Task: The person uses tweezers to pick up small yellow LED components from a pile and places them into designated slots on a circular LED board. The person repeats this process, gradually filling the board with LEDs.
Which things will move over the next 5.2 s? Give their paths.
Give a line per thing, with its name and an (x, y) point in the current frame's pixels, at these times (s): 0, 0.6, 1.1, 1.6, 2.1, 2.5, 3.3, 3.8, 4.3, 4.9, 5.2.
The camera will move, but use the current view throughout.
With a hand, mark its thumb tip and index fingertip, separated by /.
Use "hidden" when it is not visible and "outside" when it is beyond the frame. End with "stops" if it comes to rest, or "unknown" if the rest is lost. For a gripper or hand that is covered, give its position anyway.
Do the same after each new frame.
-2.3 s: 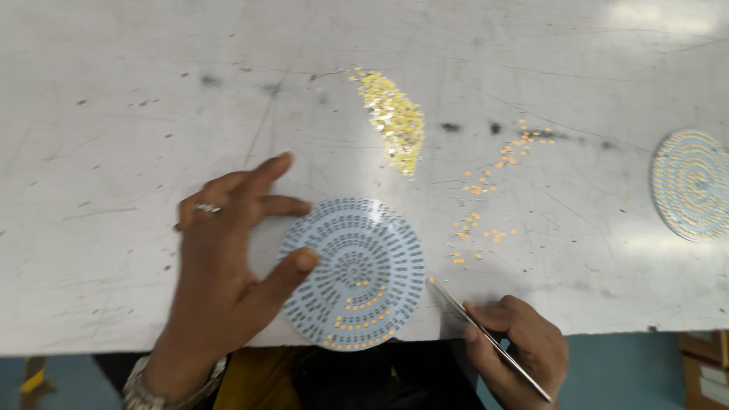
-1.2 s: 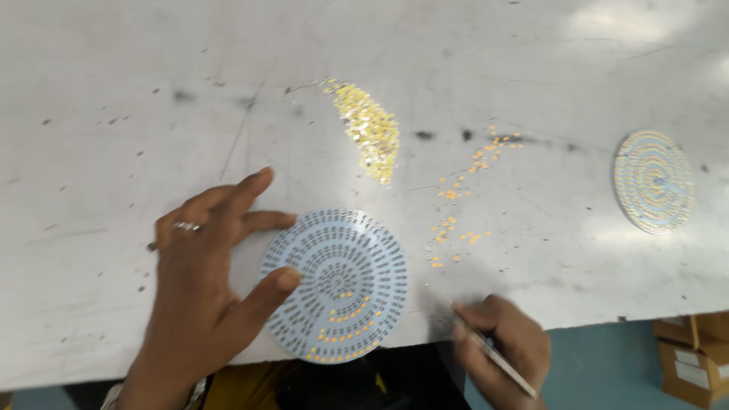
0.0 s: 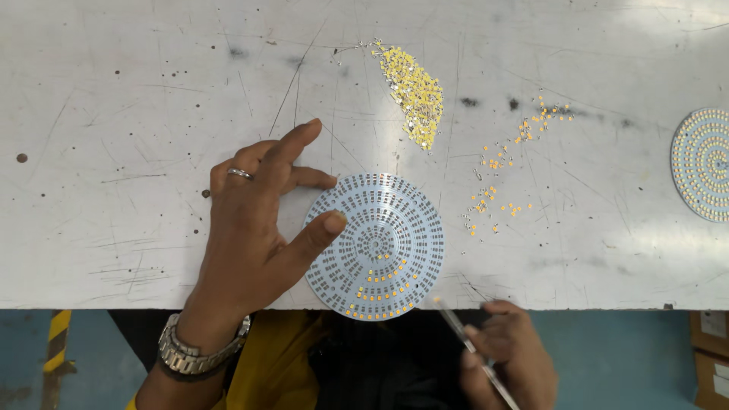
metal tweezers: (477, 356) (466, 361) (509, 305) (504, 299) (494, 341) (479, 349) (515, 288) (514, 286) (486, 339) (540, 292) (528, 294)
left hand: (349, 221)/(311, 127) (347, 221)/(312, 130) (333, 221)/(300, 132) (329, 219)/(296, 131) (342, 218)/(306, 125) (343, 219)/(308, 123) (334, 219)/(301, 130) (337, 220)/(304, 131) (343, 219)/(308, 126) (330, 224)/(295, 134) (325, 225)/(290, 139)
right hand: (465, 338)/(471, 332) (446, 344)/(455, 335) (492, 283)/(503, 275) (486, 280)/(497, 268) (466, 316)/(477, 309) (453, 331)/(464, 320) (494, 272)/(500, 258) (493, 271)/(499, 259) (458, 323)/(470, 316) (515, 280)/(518, 271) (505, 276)/(512, 268)

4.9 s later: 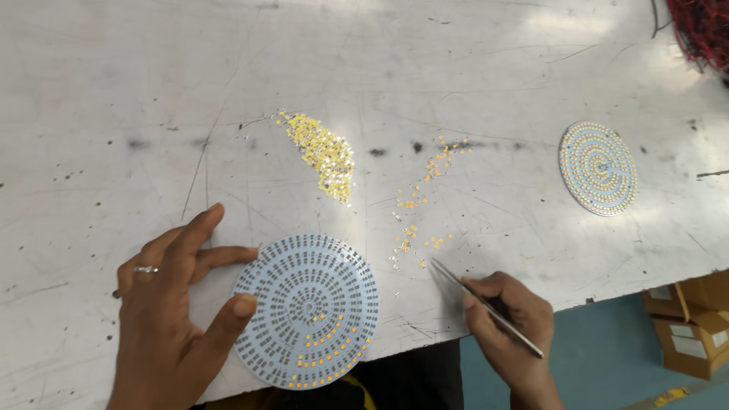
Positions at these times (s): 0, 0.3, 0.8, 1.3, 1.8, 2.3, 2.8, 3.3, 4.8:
metal tweezers: (487, 307) (477, 313) (475, 315) (476, 314) (459, 356) (457, 355) (486, 289) stops
left hand: (262, 295)/(216, 210) (258, 296)/(212, 214) (255, 297)/(209, 216) (262, 295)/(215, 209) (275, 288)/(227, 203) (271, 291)/(224, 208) (260, 296)/(216, 220) (266, 295)/(220, 213) (256, 294)/(211, 219)
right hand: (464, 301)/(465, 291) (453, 300)/(458, 290) (449, 305)/(457, 297) (451, 303)/(457, 290) (431, 353)/(436, 335) (435, 349)/(442, 335) (466, 280)/(466, 270) (466, 279)/(467, 268) (468, 277)/(468, 265)

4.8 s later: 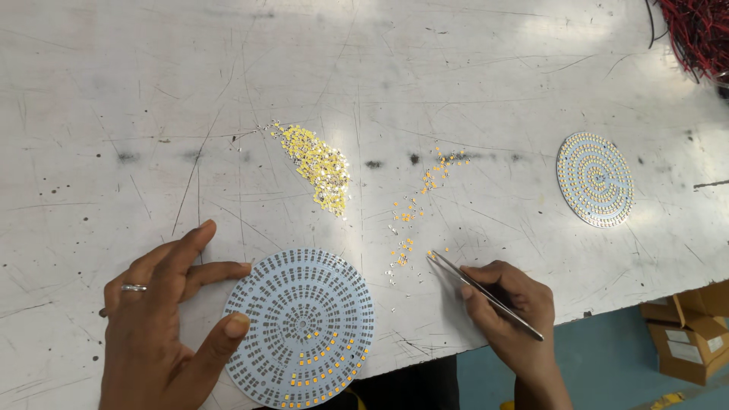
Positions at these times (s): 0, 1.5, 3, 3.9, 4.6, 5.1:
metal tweezers: (486, 296) (497, 290) (437, 335) (485, 302) (490, 299) (468, 316)
left hand: (248, 309)/(204, 232) (253, 311)/(206, 224) (268, 299)/(220, 214) (260, 308)/(210, 220) (245, 313)/(198, 230) (262, 301)/(214, 218)
right hand: (465, 287)/(466, 275) (475, 281)/(473, 272) (414, 338)/(414, 322) (458, 297)/(458, 287) (464, 293)/(466, 281) (442, 311)/(445, 302)

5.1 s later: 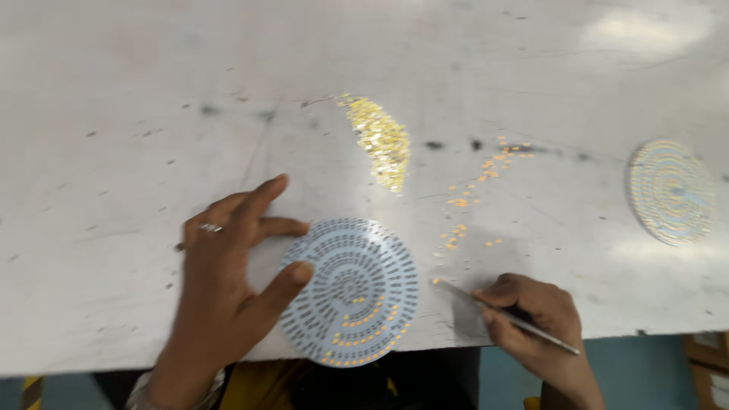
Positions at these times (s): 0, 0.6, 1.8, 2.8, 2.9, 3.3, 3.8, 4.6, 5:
metal tweezers: (508, 318) (462, 298) (500, 285) (485, 352) (484, 354) (536, 296) (528, 298) (488, 339) (479, 331)
left hand: (314, 266)/(278, 182) (322, 266)/(288, 178) (307, 271)/(275, 191) (319, 266)/(283, 177) (319, 266)/(283, 177) (306, 275)/(271, 184) (308, 289)/(273, 189) (329, 282)/(293, 180) (329, 284)/(293, 181)
right hand: (480, 309)/(485, 300) (439, 309)/(436, 290) (476, 275)/(477, 264) (457, 344)/(465, 333) (455, 346)/(463, 335) (514, 286)/(512, 275) (507, 285)/(507, 276) (458, 334)/(466, 323) (452, 333)/(457, 315)

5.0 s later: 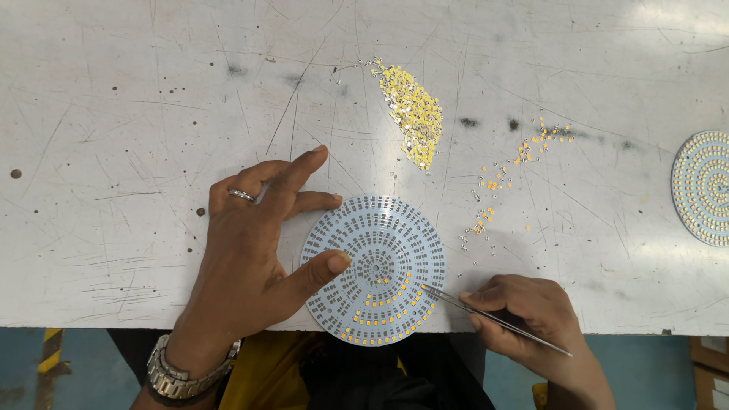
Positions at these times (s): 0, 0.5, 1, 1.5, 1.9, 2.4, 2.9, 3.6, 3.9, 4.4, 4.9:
metal tweezers: (497, 320) (571, 285) (559, 289) (554, 290) (509, 329) (505, 334) (554, 323) (481, 335) (487, 328) (484, 330) (487, 282)
left hand: (351, 261)/(317, 154) (332, 267)/(300, 163) (315, 264)/(285, 172) (319, 262)/(287, 166) (343, 256)/(311, 156) (344, 260)/(311, 157) (350, 242)/(314, 145) (340, 222)/(298, 135) (338, 230)/(296, 137) (334, 237)/(290, 146) (317, 234)/(282, 159)
right hand: (468, 319)/(474, 302) (547, 273)/(548, 262) (536, 278)/(538, 264) (529, 280)/(532, 266) (480, 325)/(488, 314) (472, 329)/(483, 321) (534, 311)/(523, 298) (458, 316)/(469, 307) (458, 312)/(471, 301) (459, 321)/(469, 310) (473, 283)/(467, 277)

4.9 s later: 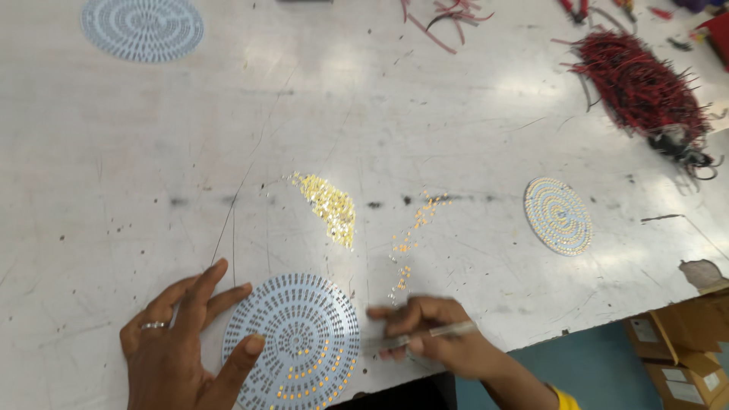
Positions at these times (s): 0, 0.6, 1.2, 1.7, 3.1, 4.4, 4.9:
metal tweezers: (424, 336) (438, 161) (475, 206) (421, 209) (417, 345) (387, 292) (422, 258)
small batch of orange-yellow LEDs: (415, 237) (418, 223) (442, 276) stops
left hand: (259, 332)/(216, 269) (263, 315)/(226, 254) (242, 325)/(203, 263) (240, 324)/(201, 261) (234, 280)/(200, 224) (194, 169)/(234, 174) (239, 186)/(246, 209)
right hand: (412, 340)/(407, 336) (434, 153)/(425, 156) (456, 200)/(445, 207) (412, 204)/(403, 209) (393, 365)/(373, 313) (366, 316)/(366, 269) (406, 273)/(400, 248)

